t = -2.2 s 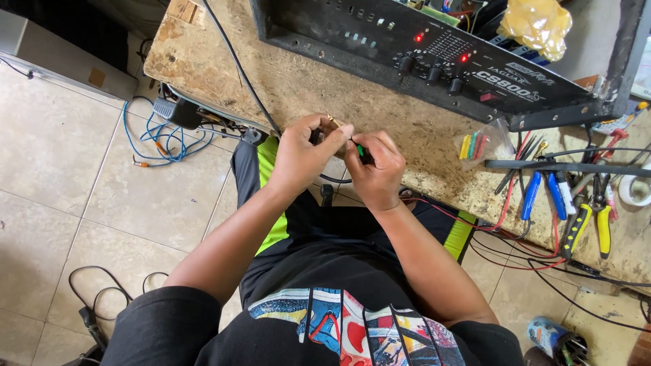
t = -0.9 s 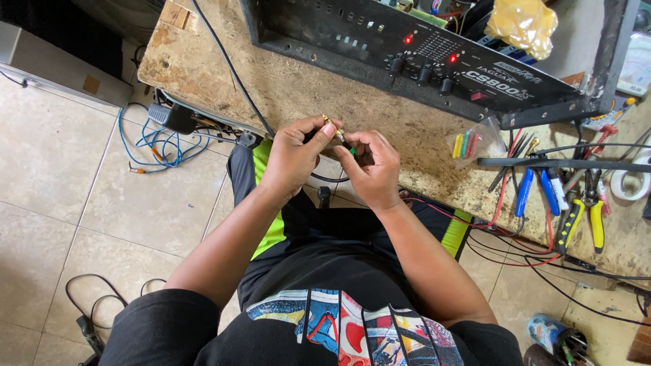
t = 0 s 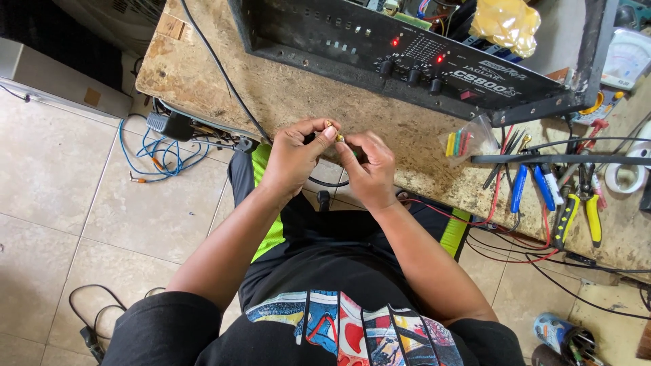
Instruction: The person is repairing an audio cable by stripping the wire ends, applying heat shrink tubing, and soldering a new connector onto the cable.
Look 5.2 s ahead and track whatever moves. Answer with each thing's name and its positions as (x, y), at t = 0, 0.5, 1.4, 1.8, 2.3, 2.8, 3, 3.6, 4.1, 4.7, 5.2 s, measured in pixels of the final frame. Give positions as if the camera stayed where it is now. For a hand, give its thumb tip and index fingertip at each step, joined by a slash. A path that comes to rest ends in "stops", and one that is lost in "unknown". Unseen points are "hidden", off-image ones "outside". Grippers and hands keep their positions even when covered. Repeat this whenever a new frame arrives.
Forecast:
black audio cable with gold jack plug: (335, 133) (375, 136) (421, 171) (421, 169) (426, 171) (416, 172) stops
black jack plug barrel: (309, 137) (335, 160) hidden hidden hidden hidden hidden hidden hidden hidden hidden
left hand: (336, 124)/(339, 121) (368, 160)/(363, 144) (411, 175)/(408, 171) (411, 173)/(407, 168) (412, 172)/(408, 168) (409, 176)/(403, 169) (410, 174)/(401, 167) (411, 174)/(400, 168) (409, 173)/(401, 168) (409, 179)/(406, 171) (408, 175)/(407, 169)
right hand: (338, 142)/(341, 140) (371, 148)/(371, 148) (428, 224)/(425, 217) (450, 226)/(449, 217) (443, 182)/(443, 169) (433, 170)/(428, 165) (434, 172)/(423, 168) (424, 172)/(425, 167) (426, 172)/(428, 168) stops

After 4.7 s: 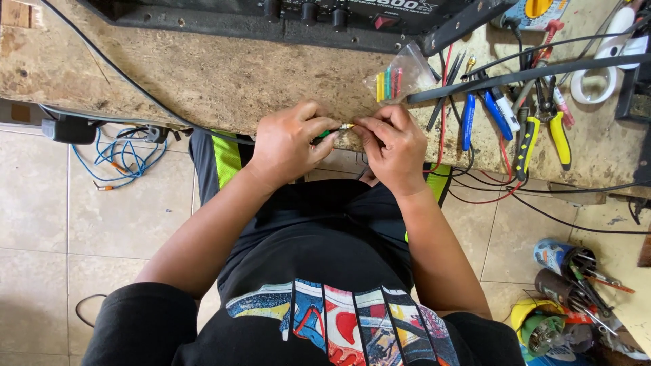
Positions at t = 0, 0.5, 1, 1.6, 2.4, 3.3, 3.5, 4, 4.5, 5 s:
black audio cable with gold jack plug: (347, 126) (346, 124) (348, 123) (348, 122) (347, 121) (345, 120) (345, 114) (345, 107) stops
soldering iron with dark handle: outside outside outside outside outside (648, 67) (457, 147) (398, 140) (392, 137) (392, 136)
left hand: (338, 137)/(334, 128) (335, 132)/(334, 125) (337, 132)/(335, 123) (339, 128)/(338, 122) (335, 126)/(334, 122) (335, 126)/(332, 122) (333, 120)/(329, 115) stops
right hand: (355, 123)/(357, 119) (356, 121)/(359, 117) (358, 121)/(362, 118) (474, 121)/(485, 114) outside (615, 105)/(640, 84) (474, 162)/(474, 150) (420, 151)/(417, 142) (418, 146)/(416, 139) (421, 145)/(415, 141)

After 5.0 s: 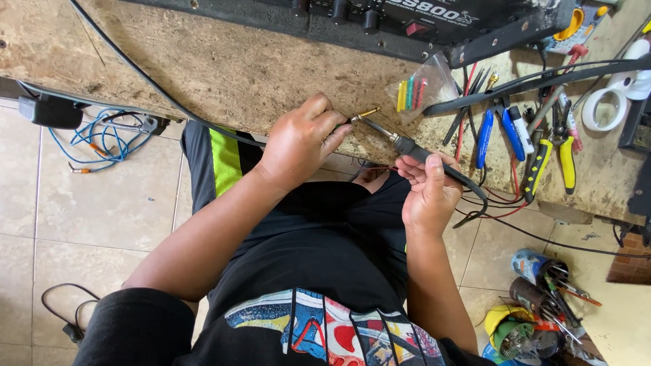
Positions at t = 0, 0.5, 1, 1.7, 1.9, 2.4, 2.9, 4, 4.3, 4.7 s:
soldering iron with dark handle: (412, 149) (412, 151) (412, 152) (412, 151) (416, 151) (557, 234) outside (537, 199) (453, 174) (418, 167)
left hand: (349, 127)/(341, 124) (348, 129)/(339, 126) (349, 128)/(339, 124) (350, 129)/(340, 124) (351, 129)/(341, 124) (347, 128)/(342, 122) (335, 132)/(332, 119) (348, 138)/(345, 129) (345, 139)/(336, 128) (344, 132)/(334, 125)
right hand: (435, 158)/(429, 154) (433, 160)/(429, 153) (433, 162)/(429, 154) (434, 161)/(430, 154) (434, 159)/(432, 153) (515, 216)/(510, 206) outside (550, 205)/(531, 191) (465, 183)/(465, 166) (413, 174)/(428, 162)

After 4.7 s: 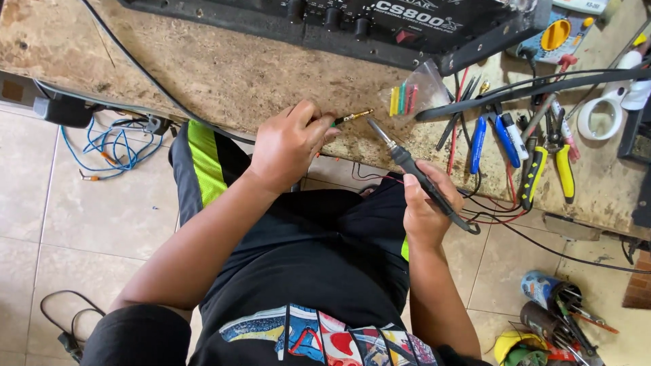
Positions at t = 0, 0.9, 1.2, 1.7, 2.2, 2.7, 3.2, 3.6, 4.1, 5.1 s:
soldering iron with dark handle: (408, 165) (399, 162) (399, 160) (397, 165) (394, 167) (403, 166) (395, 163) (388, 165) stops
right hand: (405, 175)/(420, 164) (398, 174)/(412, 163) (397, 173)/(411, 162) (395, 177)/(409, 166) (392, 179)/(405, 168) (405, 180)/(417, 171) (394, 176)/(409, 166) (384, 178)/(397, 169) stops

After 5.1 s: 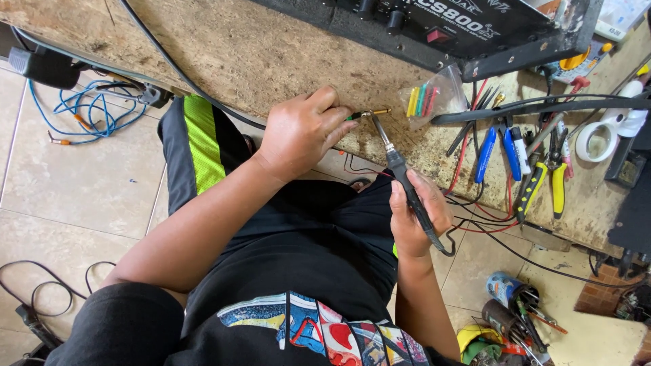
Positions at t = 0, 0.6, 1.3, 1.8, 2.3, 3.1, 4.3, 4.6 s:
soldering iron with dark handle: (399, 169) (396, 171) (393, 174) (392, 171) (395, 173) (401, 169) (646, 286) outside
left hand: (354, 123)/(342, 117) (354, 121)/(344, 117) (359, 118)/(347, 113) (360, 118)/(348, 115) (359, 118)/(348, 115) (357, 118)/(347, 115) (361, 122)/(356, 116) (363, 123)/(362, 116)
right hand: (395, 180)/(410, 173) (392, 183)/(406, 176) (392, 187)/(403, 178) (389, 184)/(402, 176) (395, 187)/(406, 178) (400, 182)/(414, 175) (650, 310)/(648, 305) (650, 262)/outside

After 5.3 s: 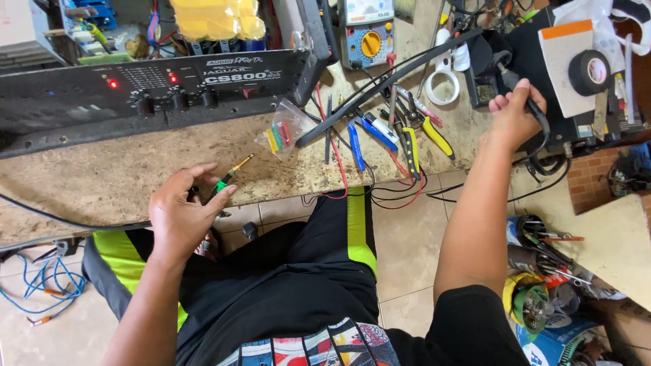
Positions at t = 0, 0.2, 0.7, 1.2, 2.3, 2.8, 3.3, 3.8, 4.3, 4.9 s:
black audio cable with gold jack plug: (239, 166) (239, 171) (231, 174) (207, 198) (234, 188) (226, 198) (232, 197) (235, 200) (235, 198) (216, 172)
soldering iron with dark handle: (513, 82) (499, 71) stops
black jack plug barrel: (193, 192) (193, 192) (193, 192) (191, 191) (264, 178) (242, 190) (241, 192) (236, 199) (237, 197) (213, 177)
left hand: (230, 186)/(216, 166) (232, 190)/(204, 156) (228, 196)/(180, 148) (220, 195)/(155, 146) (225, 202)/(218, 194) (227, 207)/(219, 195) (230, 210)/(219, 205) (225, 211)/(217, 207) (226, 213)/(218, 208) (215, 200)/(208, 186)
right hand: (528, 83)/(523, 86) (505, 80)/(504, 77) (240, 197)/(235, 181) (200, 180)/(199, 183) (269, 183)/(271, 172) (245, 189)/(244, 181) (243, 191)/(243, 182) (238, 199)/(239, 191) (238, 197)/(238, 190) (210, 180)/(203, 172)

